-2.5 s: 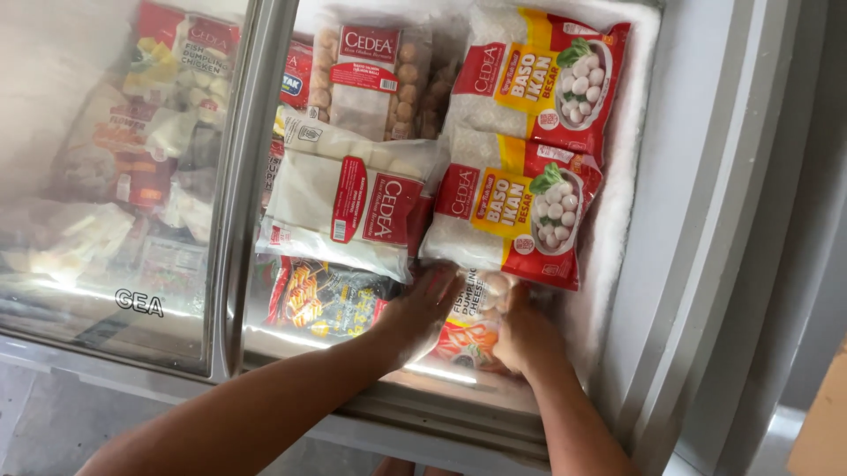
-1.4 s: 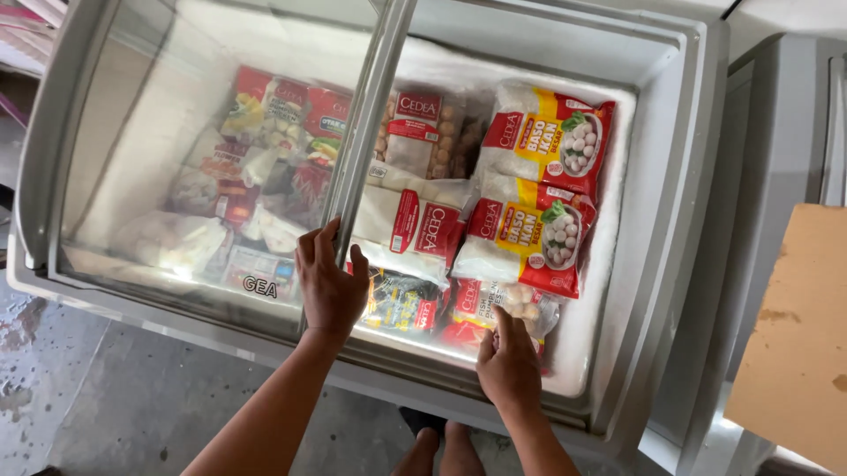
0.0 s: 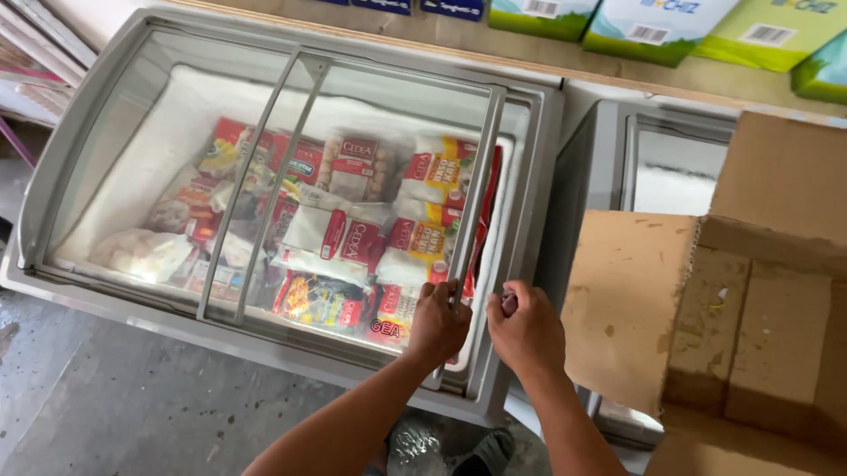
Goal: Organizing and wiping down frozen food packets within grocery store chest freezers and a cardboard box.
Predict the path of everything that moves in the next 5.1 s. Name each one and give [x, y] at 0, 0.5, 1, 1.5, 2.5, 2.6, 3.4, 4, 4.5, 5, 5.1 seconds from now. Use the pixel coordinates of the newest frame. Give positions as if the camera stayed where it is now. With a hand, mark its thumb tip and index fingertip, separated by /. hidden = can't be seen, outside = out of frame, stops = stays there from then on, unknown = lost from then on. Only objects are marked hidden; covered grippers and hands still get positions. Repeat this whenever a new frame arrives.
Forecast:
sliding glass freezer lid: [355, 212] [426, 211] [420, 219] [420, 219] hidden hidden hidden hidden hidden hidden hidden
fogged sliding glass freezer lid: [682, 172] [682, 172] [682, 172] [682, 172] [682, 172] [682, 172] outside outside outside outside outside
open cardboard box: [741, 317] [741, 317] [760, 322] [644, 272] [451, 230] stops
small purple cloth: [510, 303] [555, 309] [714, 330] [685, 319] [688, 394] [702, 399] [846, 446] outside outside [757, 454] [724, 438]
left hand: [460, 301]/[452, 280] [542, 323]/[520, 284] [644, 348]/[608, 296] [532, 274]/[526, 229] [540, 321]/[534, 300] [653, 391]/[682, 390] [747, 419]/[719, 383] outside outside [704, 419]/[712, 429] [692, 407]/[695, 423]
right hand: [492, 296]/[506, 289] [541, 302]/[551, 292] [692, 310]/[703, 300] [661, 313]/[680, 286] [668, 381]/[678, 363] [687, 386]/[697, 371] [834, 440]/[840, 425] outside outside [753, 454]/[759, 420] [722, 445]/[726, 408]

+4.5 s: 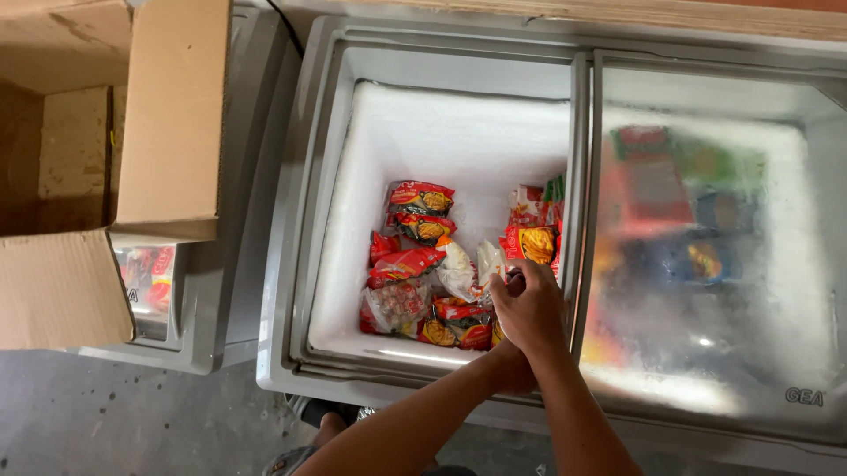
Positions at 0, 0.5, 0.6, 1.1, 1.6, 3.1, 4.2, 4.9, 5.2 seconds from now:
fogged sliding glass freezer lid: [701, 235] [653, 220] stops
small purple cloth: [513, 282] [424, 308] [417, 302] hidden hidden hidden hidden [469, 268] hidden
cream and red Cedea Flower Twister packets: [491, 262] [491, 262] [491, 262] [491, 262] [491, 262] [485, 253] [457, 265] [428, 252] [425, 258]
white and orange crinkle fries bag: [455, 268] [455, 268] [455, 268] [455, 268] [452, 254] [445, 243] stops
left hand: [548, 361]/[563, 346] [421, 291]/[435, 300] [422, 283]/[432, 299] [436, 275]/[432, 277] [449, 279]/[456, 277] [487, 251]/[478, 228] [459, 240]/[452, 250] [424, 229]/[415, 237] [403, 204]/[408, 219]
right hand: [495, 277]/[514, 265] [417, 309]/[433, 277] [412, 309]/[425, 275] [446, 291]/[452, 286] [447, 286]/[452, 287] [449, 288]/[452, 292] [475, 285]/[481, 275] [472, 250]/[467, 268] [475, 227]/[443, 238]

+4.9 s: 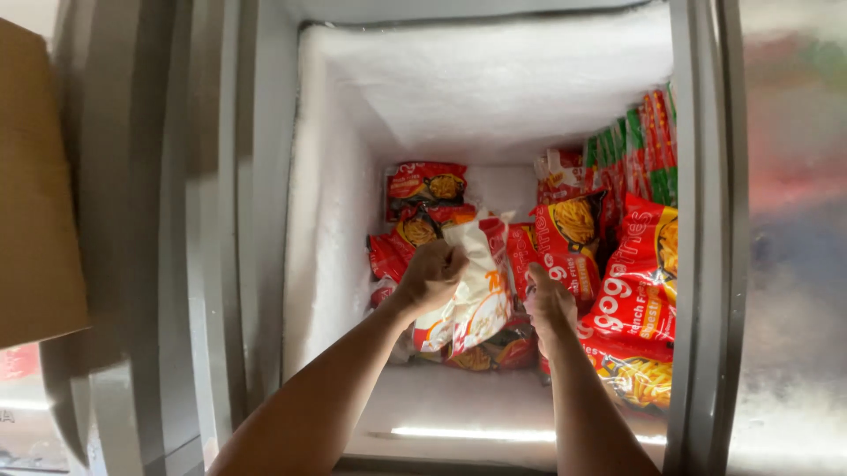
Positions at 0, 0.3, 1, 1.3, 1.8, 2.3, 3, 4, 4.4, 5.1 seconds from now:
small purple cloth: [532, 294] hidden hidden hidden hidden hidden [488, 362] hidden hidden hidden
cream and red Cedea Flower Twister packets: [470, 288] [477, 326] [441, 414] hidden hidden outside hidden hidden hidden hidden
red Gogo fries bag: [641, 275] [641, 275] [641, 275] [641, 275] [641, 275] [641, 275] [641, 275] [625, 254] [411, 250] [411, 250]
red Gogo fries bag: hidden hidden hidden hidden hidden hidden [503, 263] [503, 263] [503, 263] [493, 199]
left hand: [459, 254]/[446, 267] [423, 242]/[437, 267] [30, 295]/[39, 232] unknown
right hand: [535, 267]/[528, 292] [561, 255]/[498, 274] [541, 406]/[483, 364] unknown

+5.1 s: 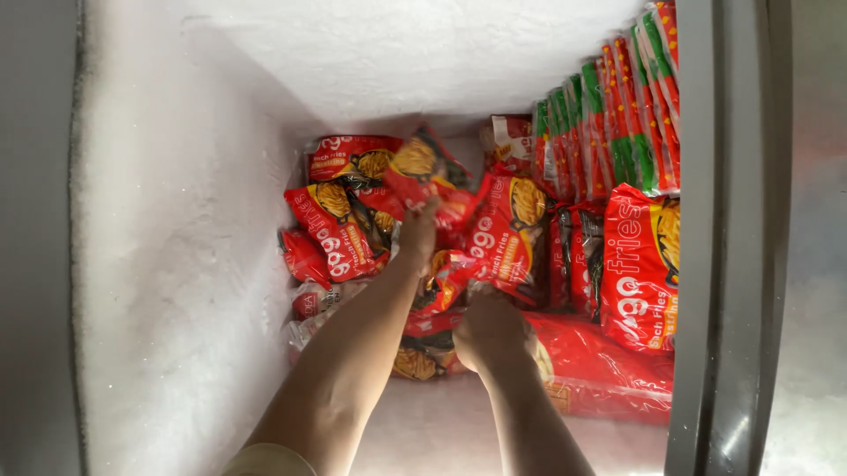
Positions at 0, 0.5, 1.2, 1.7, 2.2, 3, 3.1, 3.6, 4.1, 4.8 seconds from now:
cream and red Cedea Flower Twister packets: hidden [511, 261] [511, 261] [534, 238] [546, 256] [523, 272] [519, 272] [516, 286] [574, 304] hidden
red Gogo fries bag: [506, 231] [476, 217] [463, 201] [520, 205] stops
red Gogo fries bag: [430, 178] [461, 164] stops
left hand: [443, 201]/[433, 205] [490, 289]/[489, 277] [463, 247]/[452, 226] [505, 243]/[483, 199] [545, 254]/[530, 200] [506, 274]/[477, 226] [505, 269]/[476, 220] [489, 259]/[467, 263] [461, 229]/[460, 260] [54, 419]/[251, 391]
right hand: [473, 323]/[480, 302] [459, 355]/[461, 349] [421, 378]/[425, 364] [478, 325]/[495, 255] [492, 343]/[498, 295] [454, 359]/[462, 328] [448, 362]/[458, 330] [429, 359]/[438, 329] [450, 388]/[451, 387] [442, 299]/[370, 304]

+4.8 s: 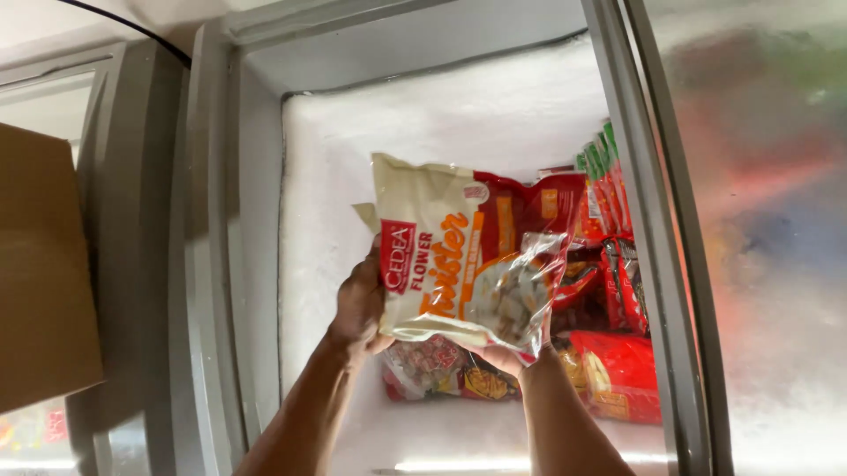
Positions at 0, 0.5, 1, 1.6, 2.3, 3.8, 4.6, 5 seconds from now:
cream and red Cedea Flower Twister packets: [470, 258] [427, 328] [376, 293] outside outside hidden hidden hidden
left hand: [378, 243]/[419, 244] [329, 311]/[359, 344] [283, 299]/[290, 262] outside outside [466, 326]/[450, 312] [493, 353]/[487, 337] [502, 386]/[502, 369]
right hand: [518, 287]/[474, 291] [511, 311]/[463, 311] [474, 264]/[410, 261] unknown

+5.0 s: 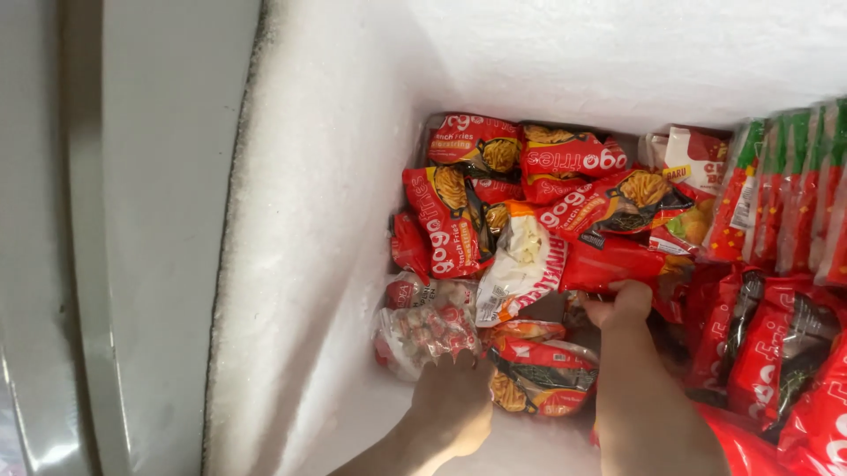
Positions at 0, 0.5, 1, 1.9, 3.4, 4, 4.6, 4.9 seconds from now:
cream and red Cedea Flower Twister packet: hidden hidden [573, 271] [586, 254] hidden hidden hidden hidden
left hand: [481, 404]/[481, 375] [490, 403]/[489, 373] [488, 401]/[489, 369] [497, 411]/[516, 395] unknown
right hand: [614, 283]/[615, 267] [570, 282]/[587, 262] [575, 267]/[602, 277] [604, 236]/[599, 240] unknown

